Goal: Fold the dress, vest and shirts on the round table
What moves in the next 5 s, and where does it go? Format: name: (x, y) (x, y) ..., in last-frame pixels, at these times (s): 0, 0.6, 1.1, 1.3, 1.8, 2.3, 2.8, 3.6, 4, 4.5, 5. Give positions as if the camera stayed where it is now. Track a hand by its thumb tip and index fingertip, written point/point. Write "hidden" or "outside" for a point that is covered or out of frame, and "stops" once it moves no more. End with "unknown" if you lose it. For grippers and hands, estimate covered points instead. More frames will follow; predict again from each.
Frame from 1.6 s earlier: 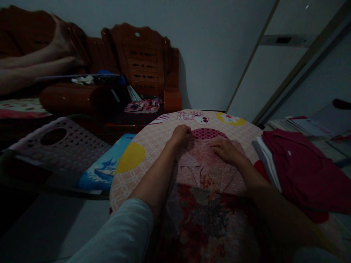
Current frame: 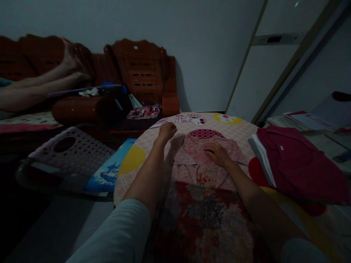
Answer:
left hand: (176, 132)/(176, 132) (182, 137)/(179, 141) (180, 134)/(183, 131) (183, 137)/(188, 136) (184, 138)/(186, 137) (182, 138)/(187, 136) (181, 138)/(185, 136) (177, 135)/(180, 135) (182, 137)/(183, 133) (181, 138)/(184, 135) (206, 148)/(210, 149)
right hand: (207, 152)/(203, 151) (207, 152)/(203, 151) (201, 153)/(195, 147) (198, 158)/(192, 157) (205, 146)/(200, 146) (208, 147)/(207, 152) (210, 148)/(210, 152) (211, 149)/(211, 152) (210, 150)/(210, 153) (211, 148)/(210, 152) (221, 143)/(219, 147)

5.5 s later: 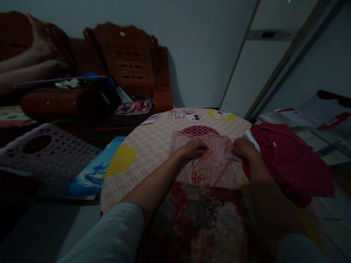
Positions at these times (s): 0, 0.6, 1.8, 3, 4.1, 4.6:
pink floral dress: (200, 190) (200, 189) (200, 188) (201, 188) (201, 188) (201, 198)
left hand: (202, 152)/(209, 151) (204, 152)/(209, 151) (200, 143)/(201, 143) (196, 143)/(200, 144) (191, 141)/(195, 135) (201, 134)/(200, 138)
right hand: (233, 149)/(233, 148) (228, 142)/(226, 139) (229, 135)/(226, 131) (224, 140)/(220, 139) (220, 141)/(217, 136) (219, 147)/(217, 150)

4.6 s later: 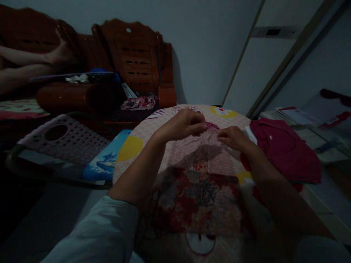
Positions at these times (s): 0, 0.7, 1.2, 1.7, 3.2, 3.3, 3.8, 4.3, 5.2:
pink floral dress: (201, 179) (199, 185) (199, 187) (198, 180) (200, 155) stops
left hand: (203, 125)/(202, 129) (187, 178)/(186, 172) (188, 182)/(190, 177) (189, 157)/(188, 158) (194, 140)/(194, 131) (193, 139)/(192, 130) (183, 132)/(182, 125) (178, 128)/(175, 127) (182, 128)/(184, 124)
right hand: (219, 140)/(217, 143) (222, 183)/(224, 180) (217, 186)/(222, 187) (218, 163)/(220, 166) (211, 142)/(211, 135) (213, 141)/(213, 134) (218, 139)/(218, 132) (221, 135)/(221, 132) (223, 133)/(226, 131)

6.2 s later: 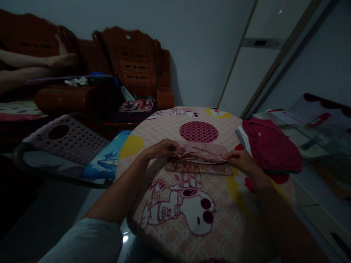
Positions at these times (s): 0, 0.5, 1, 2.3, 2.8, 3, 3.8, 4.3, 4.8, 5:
left hand: (179, 158)/(180, 156) (183, 154)/(184, 156) (194, 169)/(193, 171) (176, 172)/(179, 167) (180, 167)/(179, 167) (180, 173)/(178, 173) (198, 163)/(200, 150) (198, 162)/(200, 145) (198, 162)/(199, 144) (198, 162)/(198, 148)
right hand: (227, 161)/(226, 159) (225, 155)/(222, 155) (222, 152)/(218, 156) (203, 162)/(199, 155) (203, 162)/(199, 154) (203, 162)/(199, 155) (206, 160)/(201, 152) (211, 157)/(211, 147) stops

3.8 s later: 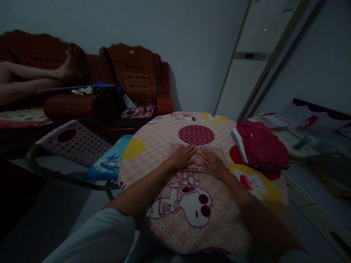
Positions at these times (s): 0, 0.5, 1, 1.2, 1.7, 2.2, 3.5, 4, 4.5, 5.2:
pink floral dress: (198, 159) (200, 158) (200, 158) (200, 158) (200, 158) (201, 159) (198, 158) (173, 127) (158, 140) (155, 168)
magenta vest: (261, 145) (261, 145) (261, 145) (261, 145) (261, 145) (261, 145) (261, 145) (258, 143) (241, 143) (161, 147)
left hand: (196, 162)/(198, 150) (196, 161)/(198, 146) (196, 161)/(196, 145) (196, 161)/(196, 148) (196, 161)/(196, 148) (196, 160)/(197, 152) (190, 154)/(190, 152) (153, 101)/(157, 103) (168, 143)/(164, 145) (148, 127)/(148, 124)
right hand: (203, 159)/(198, 152) (208, 157)/(208, 147) (210, 156)/(210, 149) (210, 157)/(210, 149) (211, 156)/(210, 149) (212, 156)/(210, 150) (249, 138)/(248, 137) (271, 136)/(272, 136) (259, 131)/(256, 130) (173, 167)/(171, 167)

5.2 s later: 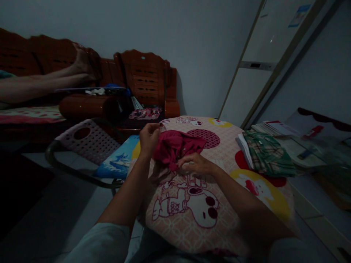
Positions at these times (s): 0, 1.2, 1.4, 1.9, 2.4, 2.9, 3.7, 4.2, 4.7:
pink floral dress: (160, 172) (160, 172) (165, 165) (176, 167) (176, 167) (176, 167) (176, 167) (176, 167) hidden
magenta vest: (174, 148) (156, 140) (153, 140) (156, 141) (156, 141) (156, 141) hidden hidden hidden
green plaid shirt: (267, 153) (267, 153) (265, 150) (261, 148) (220, 161) (174, 124) (153, 142) stops
white shirt: (245, 150) (245, 150) (245, 150) (245, 150) (245, 150) (245, 150) (245, 150) (262, 150) hidden
left hand: (159, 130)/(159, 127) (174, 149)/(175, 143) (164, 148)/(168, 145) (181, 142)/(185, 136) (202, 153)/(204, 155) (159, 97)/(163, 92) (173, 135)/(173, 133) (172, 137)/(171, 135) (201, 135)/(204, 131)
right hand: (182, 169)/(180, 168) (252, 149)/(249, 148) (271, 154)/(276, 155) (259, 146)/(257, 148) (229, 153)/(228, 155) (226, 156)/(227, 159) (237, 154)/(235, 155) (271, 157)/(272, 156) unknown

